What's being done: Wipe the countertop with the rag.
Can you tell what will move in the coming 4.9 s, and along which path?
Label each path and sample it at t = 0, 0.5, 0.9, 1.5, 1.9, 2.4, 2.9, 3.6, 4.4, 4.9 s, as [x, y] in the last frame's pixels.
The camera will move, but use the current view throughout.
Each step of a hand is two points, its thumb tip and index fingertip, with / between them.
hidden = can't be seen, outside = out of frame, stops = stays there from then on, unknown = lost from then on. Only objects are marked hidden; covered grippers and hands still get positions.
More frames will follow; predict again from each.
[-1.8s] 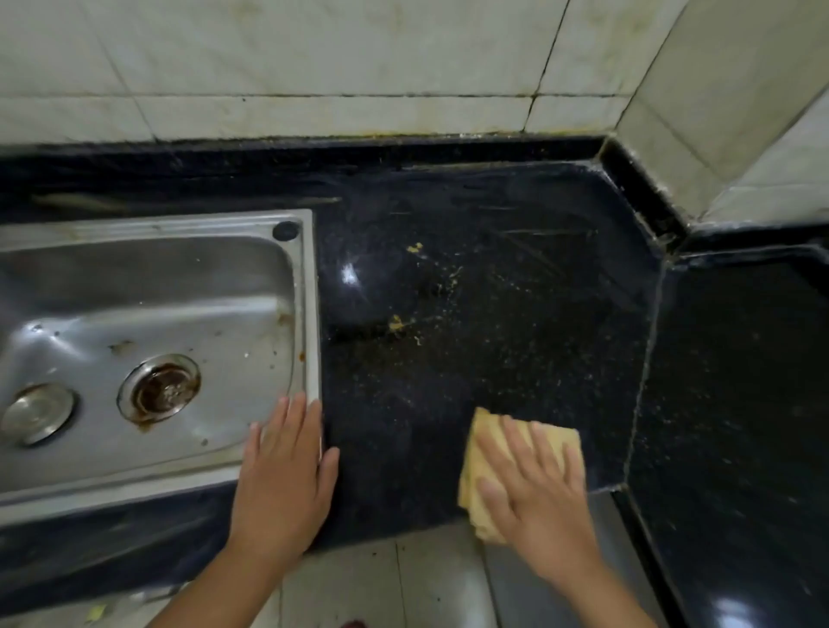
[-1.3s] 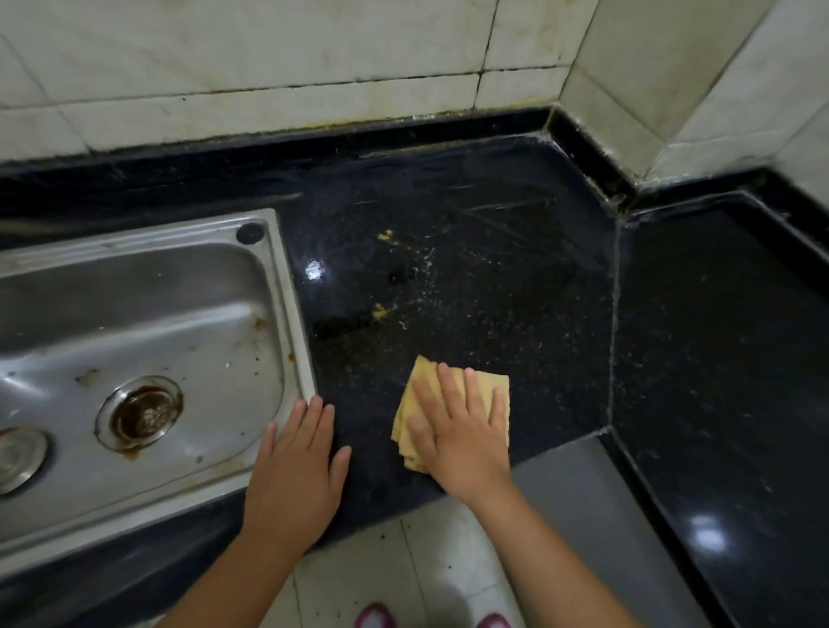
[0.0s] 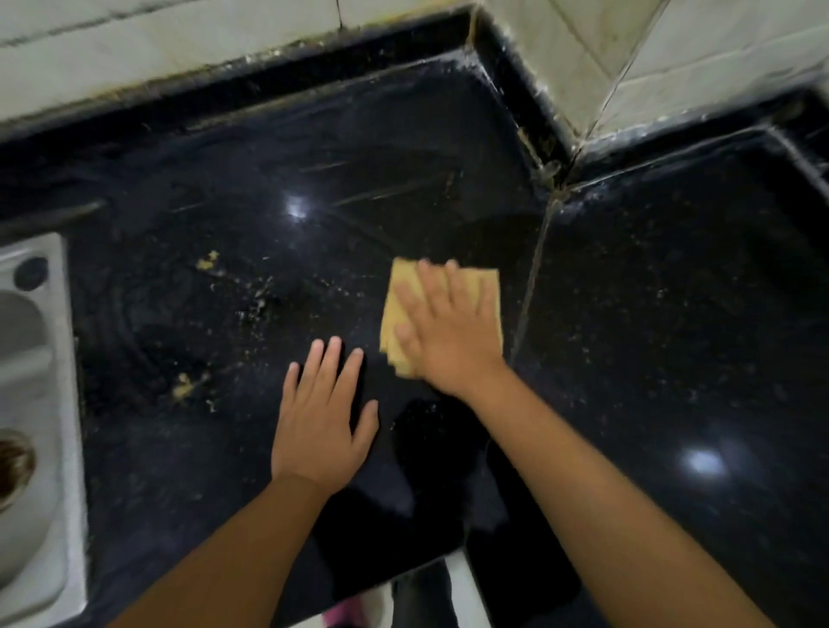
yellow rag: [440, 319] [574, 248] [567, 308] [466, 221] [441, 343] [436, 235] [385, 315] [333, 349] [432, 349] [272, 475]
left hand: [369, 395]/[352, 349] [373, 378]/[354, 356] [374, 379]/[353, 355] [372, 381]/[357, 354] [368, 382]/[356, 354] [343, 377]/[340, 346] [63, 376]/[71, 340] [85, 373]/[92, 358] [83, 371]/[51, 329] [73, 373]/[43, 328]
right hand: [401, 322]/[401, 282] [539, 223]/[571, 203] [528, 297]/[535, 256] [422, 218]/[429, 181] [396, 351]/[396, 335] [392, 235]/[400, 201] [339, 308]/[348, 288] [285, 350]/[313, 309] [395, 338]/[416, 300] [220, 473]/[243, 441]

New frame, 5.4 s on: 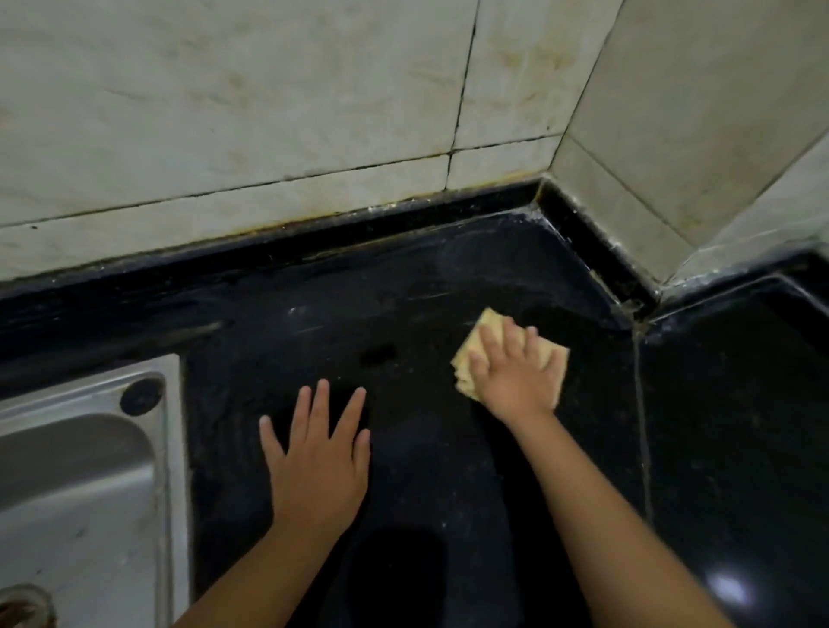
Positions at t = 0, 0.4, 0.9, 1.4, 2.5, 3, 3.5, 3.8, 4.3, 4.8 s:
yellow rag: [510, 363] [610, 386] [458, 356] [481, 247] [507, 255] [546, 357] [463, 356] [519, 326] [320, 316] [415, 308]
left hand: [362, 450]/[352, 440] [391, 373]/[367, 365] [383, 376]/[362, 367] [382, 376]/[362, 362] [382, 376]/[364, 365] [384, 378]/[366, 370] [395, 362]/[374, 334] [384, 360]/[367, 322] [189, 420]/[182, 405] [169, 415]/[149, 369]
right hand: [476, 350]/[487, 319] [569, 378]/[561, 346] [430, 357]/[419, 340] [454, 238]/[466, 218] [477, 247]/[490, 225] [507, 354]/[505, 321] [431, 350]/[420, 341] [484, 323]/[484, 290] [279, 313]/[285, 282] [378, 303]/[392, 273]

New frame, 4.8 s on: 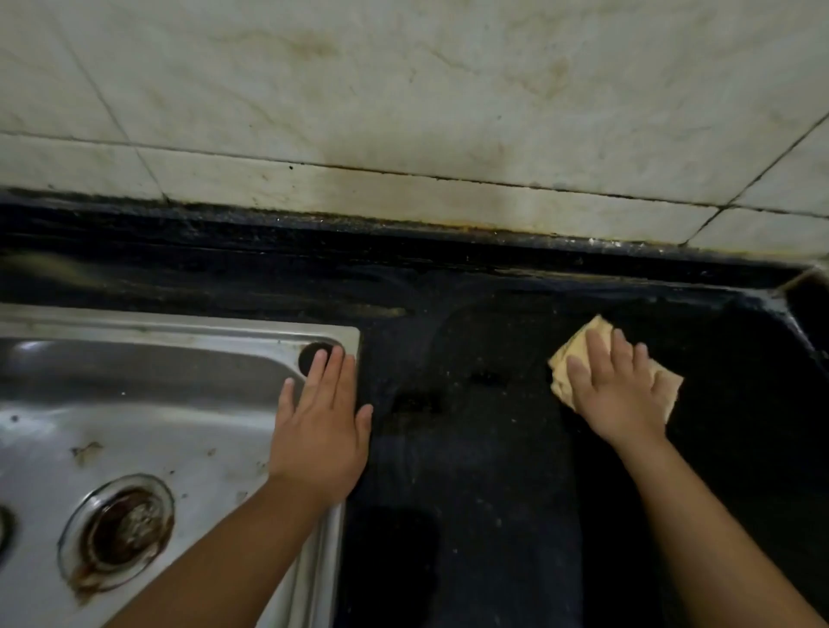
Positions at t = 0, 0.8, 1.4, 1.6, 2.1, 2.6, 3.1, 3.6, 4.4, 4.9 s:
yellow rag: [615, 373] [515, 445] [450, 314] [481, 333] [667, 324] [449, 413] outside [413, 385] outside outside
left hand: [360, 405]/[341, 341] [358, 403]/[343, 339] [360, 405]/[350, 335] [367, 386]/[348, 337] [370, 389]/[347, 338] [365, 389]/[348, 344] [336, 453]/[325, 398] outside/[352, 497] outside outside
right hand: [573, 352]/[593, 321] [476, 440]/[474, 414] [415, 299]/[433, 270] [448, 329]/[448, 292] [632, 302]/[660, 292] [408, 415]/[404, 367] outside/[385, 607] [370, 381]/[373, 342] outside outside

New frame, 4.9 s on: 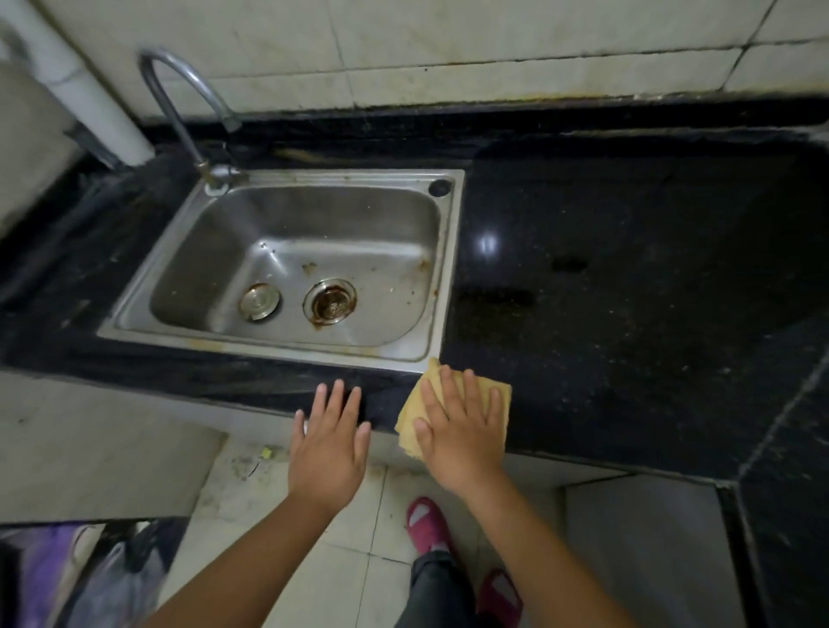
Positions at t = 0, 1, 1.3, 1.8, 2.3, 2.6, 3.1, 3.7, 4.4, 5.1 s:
yellow rag: [453, 413] [412, 415] [364, 411] [289, 398] [284, 396] [292, 396] [229, 385] [129, 375] [176, 360] [388, 390]
left hand: [372, 417]/[354, 382] [463, 419]/[452, 366] [411, 420]/[405, 366] [320, 414]/[343, 360] [320, 413]/[329, 378] [324, 425]/[329, 395] [251, 392]/[265, 379] [153, 374]/[173, 359] [201, 340]/[211, 324] [434, 409]/[439, 368]
right hand: [417, 419]/[424, 383] [571, 410]/[570, 430] [543, 416]/[560, 379] [399, 398]/[434, 358] [388, 406]/[437, 355] [398, 406]/[439, 357] [356, 378]/[402, 382] [246, 377]/[277, 364] [319, 373]/[353, 364] [449, 414]/[484, 369]

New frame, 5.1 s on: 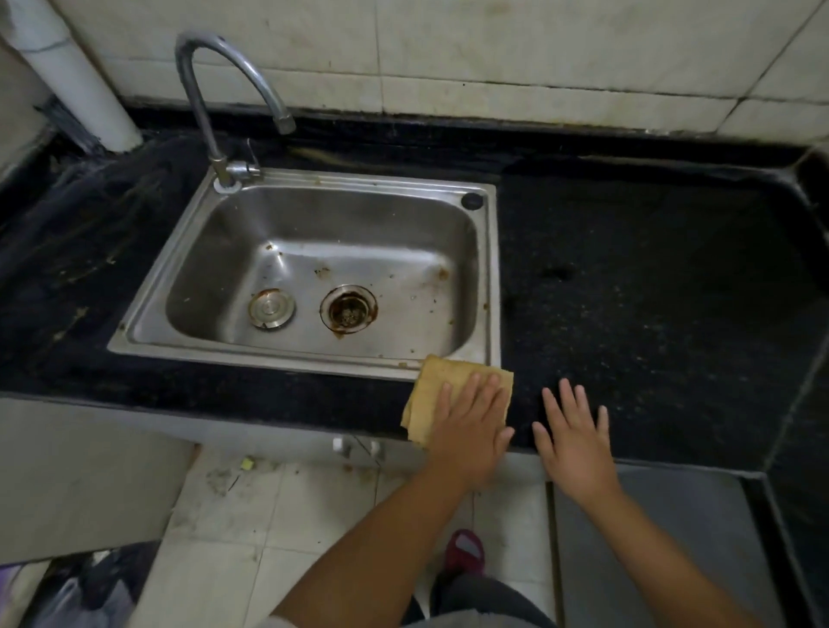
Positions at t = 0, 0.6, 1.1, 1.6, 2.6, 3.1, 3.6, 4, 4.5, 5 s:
yellow rag: [457, 404] [248, 408] [181, 388] [69, 373] [20, 374] [53, 348] [81, 313] [45, 377] outside outside
left hand: [512, 422]/[504, 381] [303, 406]/[280, 370] [215, 399]/[222, 372] [103, 369]/[111, 369] [45, 364]/[67, 370] [90, 336]/[99, 302] [114, 308]/[129, 279] [71, 393]/[96, 365] [34, 338]/[49, 308] [29, 354]/[49, 326]
right hand: [538, 427]/[544, 381] [394, 405]/[400, 407] [278, 385]/[315, 381] [228, 398]/[274, 399] [139, 370]/[182, 361] [140, 373]/[180, 353] [139, 373]/[177, 353] [138, 373]/[175, 356] [133, 371]/[174, 357] [136, 373]/[171, 351]

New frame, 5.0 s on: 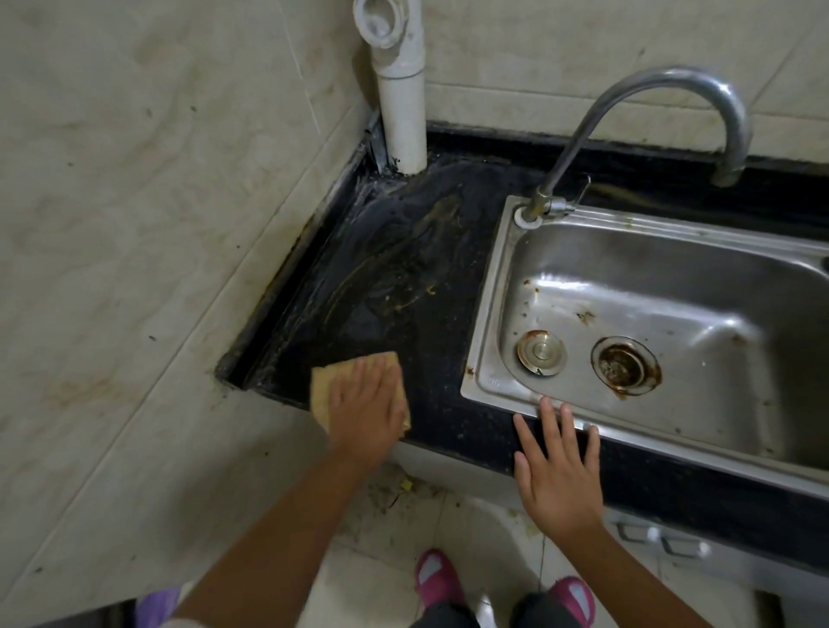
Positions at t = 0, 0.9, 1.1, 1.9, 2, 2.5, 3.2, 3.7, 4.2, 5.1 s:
yellow rag: [359, 395] [358, 348] [411, 370] [361, 317] [361, 318] [366, 320] [342, 299] [354, 269] [440, 228] [369, 265]
left hand: [406, 394]/[392, 358] [401, 341]/[387, 312] [456, 368]/[452, 331] [384, 323]/[376, 295] [368, 343]/[354, 314] [338, 352]/[307, 342] [338, 368]/[316, 367] [338, 367]/[312, 361] [338, 366]/[312, 365] [335, 360]/[313, 367]
right hand: [523, 437]/[528, 409] [519, 440]/[522, 404] [517, 437]/[524, 410] [455, 371]/[455, 348] [434, 355]/[436, 342] [368, 348]/[355, 330] [319, 317]/[298, 299] [330, 283]/[321, 260] [412, 235]/[408, 218] [349, 279]/[336, 255]

